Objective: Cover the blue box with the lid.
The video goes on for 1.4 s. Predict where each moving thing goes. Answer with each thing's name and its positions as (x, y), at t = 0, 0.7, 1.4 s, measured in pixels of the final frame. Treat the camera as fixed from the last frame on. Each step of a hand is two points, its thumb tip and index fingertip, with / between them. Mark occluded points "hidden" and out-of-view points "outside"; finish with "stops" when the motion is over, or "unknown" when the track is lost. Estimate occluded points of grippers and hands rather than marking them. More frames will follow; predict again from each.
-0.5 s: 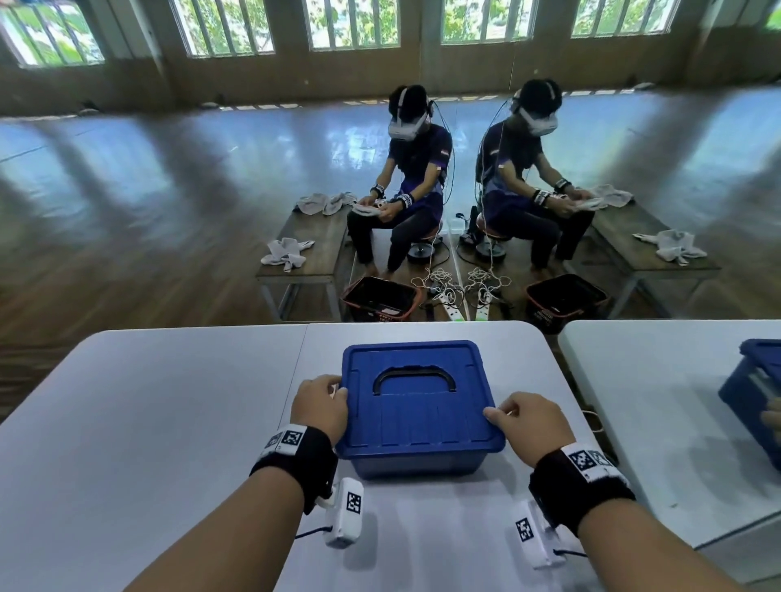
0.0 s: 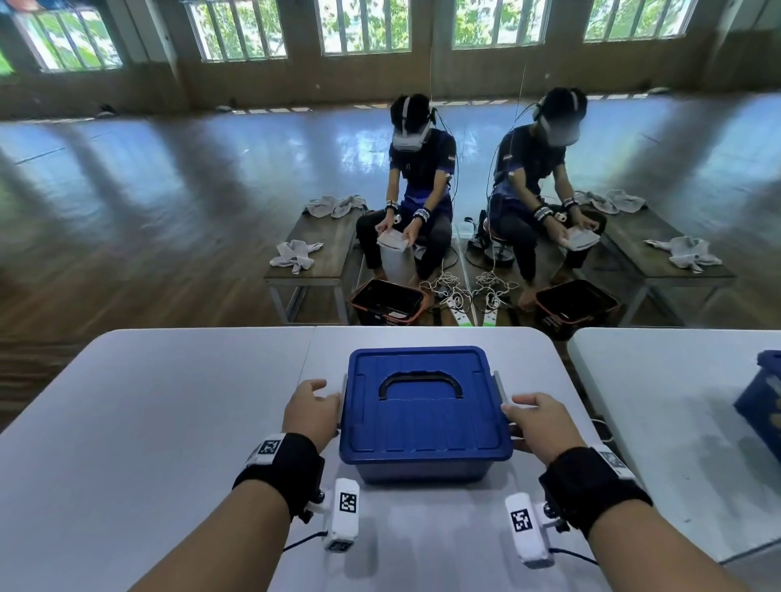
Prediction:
blue plastic box with lid and gray latches: (423, 414) (424, 416) (408, 420)
left hand: (336, 395)/(326, 383) (354, 407)/(346, 397) (343, 405)/(333, 398)
right hand: (507, 407)/(510, 401) (504, 413)/(497, 418) (477, 417)/(486, 434)

